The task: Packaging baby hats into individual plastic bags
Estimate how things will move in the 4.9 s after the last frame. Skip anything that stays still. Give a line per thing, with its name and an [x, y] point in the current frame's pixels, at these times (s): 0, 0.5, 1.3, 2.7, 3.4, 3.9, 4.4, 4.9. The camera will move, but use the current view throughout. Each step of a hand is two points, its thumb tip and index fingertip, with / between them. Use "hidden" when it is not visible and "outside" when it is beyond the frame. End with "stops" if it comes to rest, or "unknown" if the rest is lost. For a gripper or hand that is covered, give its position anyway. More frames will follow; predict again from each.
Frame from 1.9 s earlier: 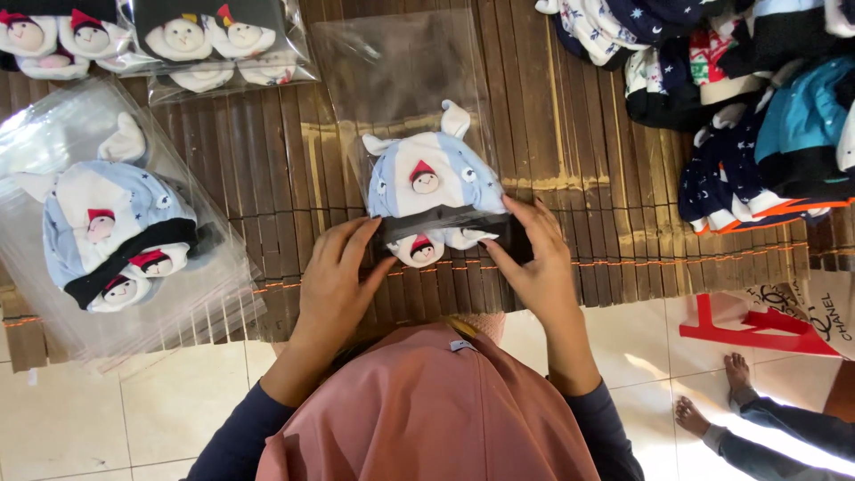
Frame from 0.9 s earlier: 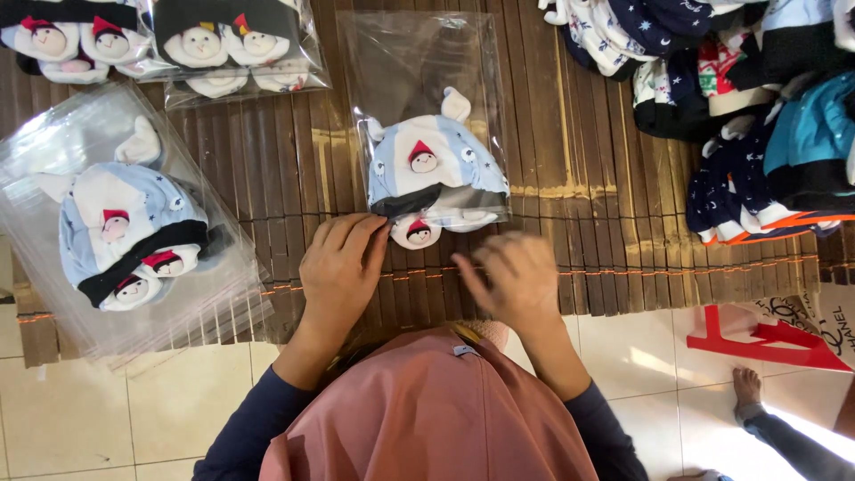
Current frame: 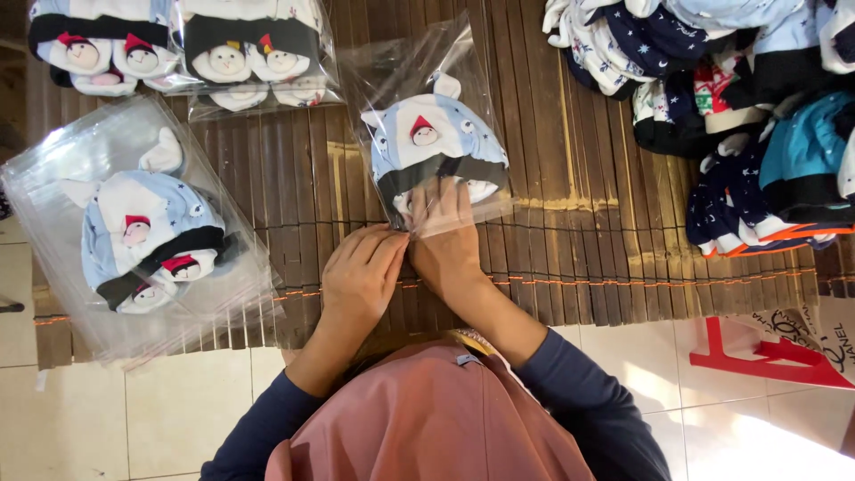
light blue baby hat with booties: [434, 147] [428, 127] [422, 125] [440, 197] [434, 197] [443, 171] [449, 170] [452, 179]
clear plastic bag: [425, 127] [425, 116] [422, 122] [440, 219] [438, 214] [445, 185] [449, 181] [452, 179]
left hand: [407, 239]/[406, 232] [406, 238]/[405, 230] [391, 223]/[394, 192] [354, 250]/[359, 238] [358, 252]/[362, 244] [354, 210]/[359, 199] [359, 194]/[362, 193] [381, 219]/[375, 203]
right hand: [412, 220]/[417, 187] [402, 199]/[411, 162] [484, 171]/[487, 140] [516, 252]/[510, 247] [520, 257]/[512, 251] [540, 221]/[526, 208] [551, 214]/[532, 203] [526, 222]/[529, 231]

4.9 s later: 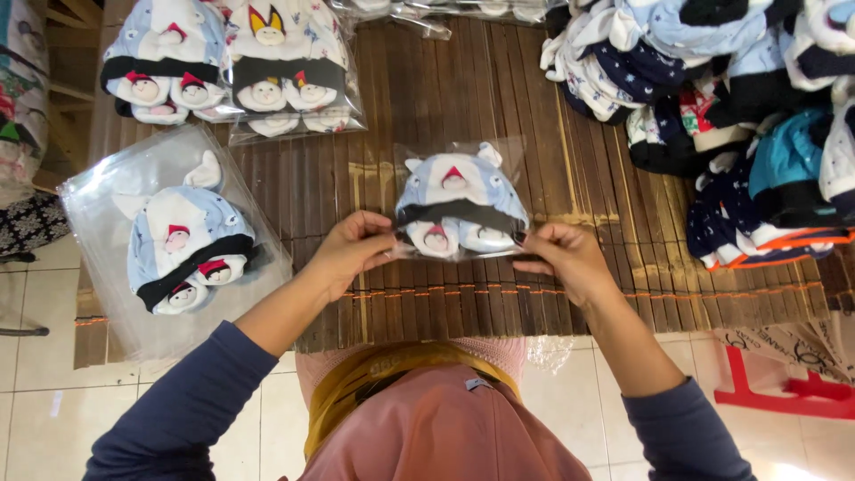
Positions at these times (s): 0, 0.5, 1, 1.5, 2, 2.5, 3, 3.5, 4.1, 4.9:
light blue baby hat with booties: [458, 200] [465, 214] [480, 221] [476, 176] outside [293, 53] [293, 50] [298, 49] [284, 56] [284, 56]
clear plastic bag: [458, 200] [465, 214] [481, 218] [478, 173] outside [296, 52] [296, 50] [301, 49] [287, 57] [287, 57]
left hand: [396, 237]/[390, 225] [408, 234]/[403, 222] [427, 261]/[419, 224] [413, 223]/[403, 175] [208, 24]/outside [265, 49]/outside [297, 45]/outside [289, 39]/outside [170, 240]/[153, 198] [300, 285]/[276, 248]
right hand: [528, 238]/[532, 247] [524, 224]/[523, 220] [539, 240]/[541, 228] [532, 208]/[543, 193] [349, 36]/[358, 7] [354, 78]/[365, 75] [330, 73]/[327, 26] [320, 69]/[324, 13] [448, 170]/[443, 116] [686, 171]/[704, 147]

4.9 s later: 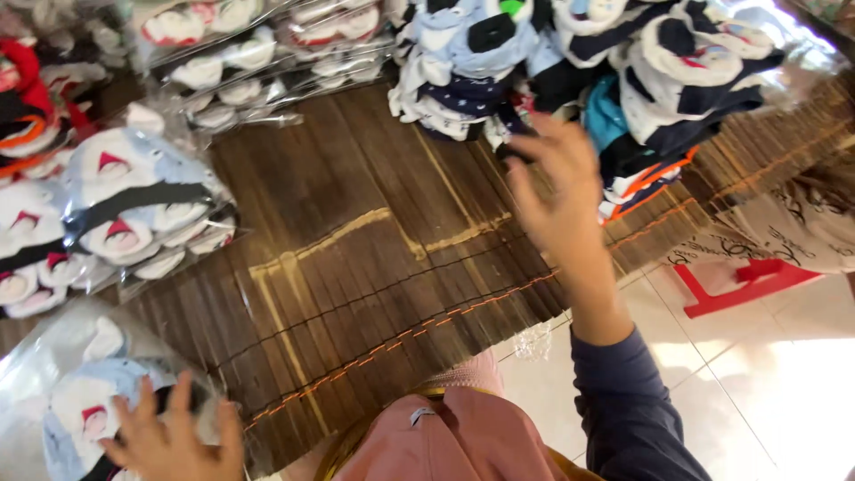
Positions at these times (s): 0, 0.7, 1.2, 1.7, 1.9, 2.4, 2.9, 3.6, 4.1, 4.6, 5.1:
white speckled baby hat: [701, 47] [704, 39] [474, 184] [373, 287] [374, 293] [378, 288] [376, 290] [377, 290] [368, 290] [364, 287] [369, 277]
white bootie with mouse face: hidden hidden hidden [518, 204] [517, 192] [515, 219] [523, 222] [505, 228] [407, 305] [402, 303] [413, 287]
left hand: [226, 400]/[186, 375] [306, 377]/[292, 344] [319, 369]/[309, 334] [351, 342]/[332, 305] [350, 343]/[326, 305] [398, 316]/[388, 303] [380, 300]/[375, 298] [372, 294]/[372, 293] [371, 295]/[370, 295] [372, 291]/[369, 294] [395, 291]/[387, 291]
right hand: [511, 168]/[513, 144] [724, 60]/[752, 38] [495, 225]/[525, 184] [420, 294]/[420, 280] [504, 221]/[515, 203] [517, 248]/[531, 227] [537, 233]/[537, 230] [507, 249]/[517, 244] [413, 316]/[413, 303] [393, 312]/[396, 300] [408, 297]/[418, 277]

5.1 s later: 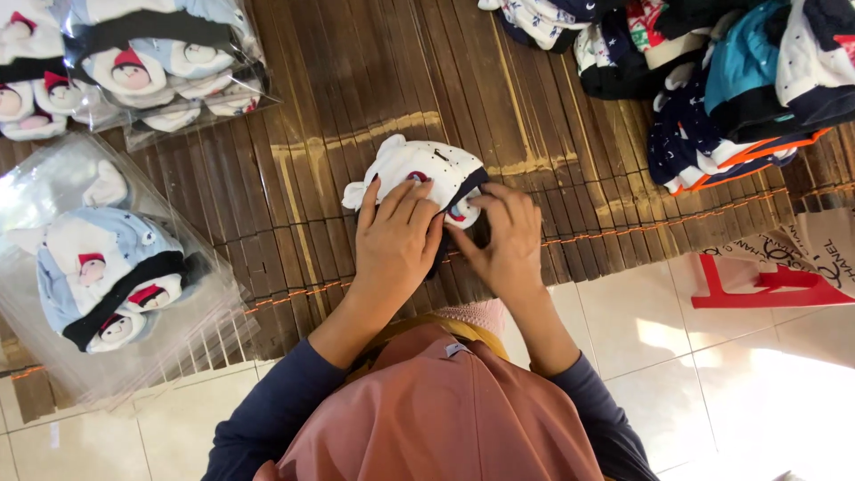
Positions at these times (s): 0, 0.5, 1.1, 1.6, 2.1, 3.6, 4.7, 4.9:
white bootie with mouse face: hidden hidden hidden [410, 243] [401, 233] [482, 243] [421, 257] [419, 251]
left hand: [444, 209]/[435, 206] [448, 201]/[438, 200] [450, 203]/[440, 210] [393, 226]/[400, 199] [385, 242]/[368, 222] [419, 244]/[412, 240] [400, 256]/[402, 238] [404, 260]/[403, 238]
right hand: [451, 219]/[470, 200] [459, 222]/[466, 217] [479, 199]/[485, 191] [485, 192]/[493, 174] [412, 240]/[426, 227] [500, 266]/[495, 253] [439, 260]/[428, 250] [451, 242]/[446, 234]

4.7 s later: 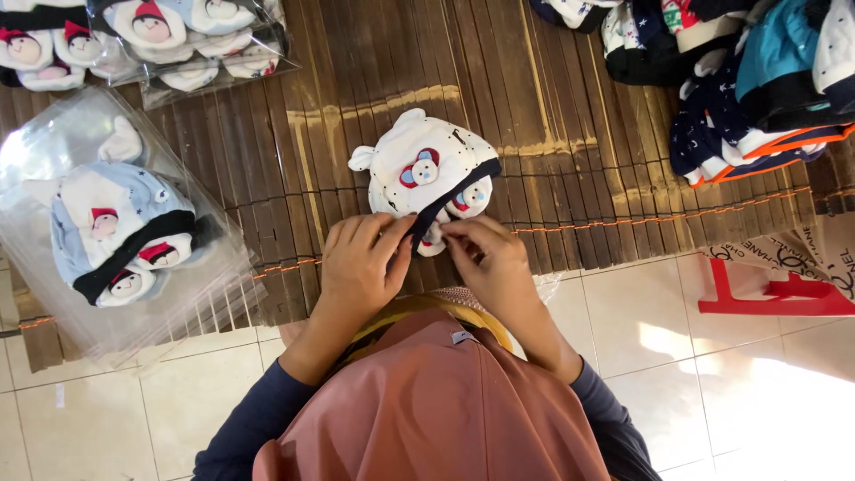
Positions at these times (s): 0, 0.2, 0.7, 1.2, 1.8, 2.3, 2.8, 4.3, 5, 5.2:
white speckled baby hat: [427, 167] [421, 167] [390, 191] [374, 185] [374, 185] [374, 185] [374, 185] [418, 173] [514, 114] [509, 117]
white bootie with mouse face: [470, 198] [470, 198] [417, 226] [415, 218] [415, 218] [415, 218] [415, 218] [462, 206] [555, 147] hidden
white bootie with mouse face: [432, 238] [430, 232] [399, 246] [387, 243] [387, 243] [387, 243] [387, 243] [422, 233] [527, 172] [534, 168]
light blue baby hat with booties: [119, 230] [119, 230] [119, 230] [86, 223] [107, 221] [78, 227] [63, 233] [123, 240] stops
clear plastic bag: hidden hidden hidden hidden hidden [72, 252] [127, 230] [301, 136] [339, 164] [336, 167]
left hand: [411, 235]/[413, 217] [414, 240]/[414, 218] [339, 249]/[320, 216] [128, 259]/[88, 237] [107, 264]/[67, 237] [27, 253]/[22, 229] [13, 267]/outside [381, 239]/[367, 195] [398, 237]/[390, 202] [458, 232]/[476, 187]
right hand: [450, 242]/[438, 231] [462, 223]/[457, 216] [466, 181]/[471, 156] [225, 305]/[196, 280] [203, 278]/[207, 268] [177, 254]/[160, 255] [233, 224]/[230, 195] [454, 168]/[486, 162] [545, 116]/[554, 59] [540, 109]/[522, 79]

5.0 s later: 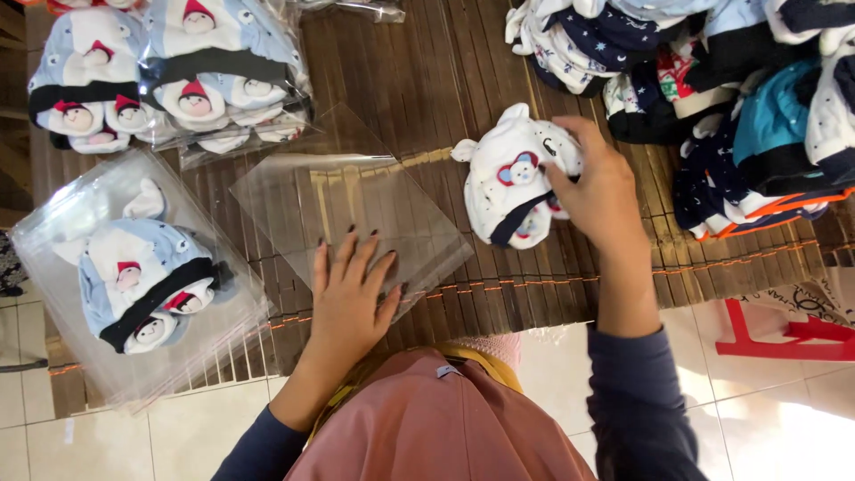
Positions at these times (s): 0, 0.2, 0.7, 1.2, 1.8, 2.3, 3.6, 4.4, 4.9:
white speckled baby hat: [518, 174] [513, 175] [500, 179] [531, 165] [554, 220] [413, 326] [415, 261] [418, 252] [415, 247]
white bootie with mouse face: [557, 207] hidden hidden hidden hidden hidden hidden [460, 285] [458, 281]
white bootie with mouse face: [530, 227] [538, 223] hidden hidden hidden hidden hidden [420, 311] [417, 304]
clear plastic bag: [350, 214] [347, 217] [342, 223] [338, 210] [329, 209] [349, 202] [356, 195] [374, 199] [381, 192]
left hand: [405, 284]/[398, 250] [464, 280]/[482, 238] [462, 260]/[477, 218] [370, 295]/[379, 275] [363, 291]/[371, 272] [373, 271]/[377, 249] [399, 297]/[419, 268] [401, 297]/[402, 272] [395, 316]/[395, 297]
right hand: [548, 173]/[556, 123] [544, 165]/[526, 139] [490, 248]/[509, 190] [538, 210]/[545, 178] [593, 263]/[591, 227] [466, 347]/[442, 321] [440, 304]/[437, 272] [453, 307]/[463, 281] [447, 309]/[483, 251]

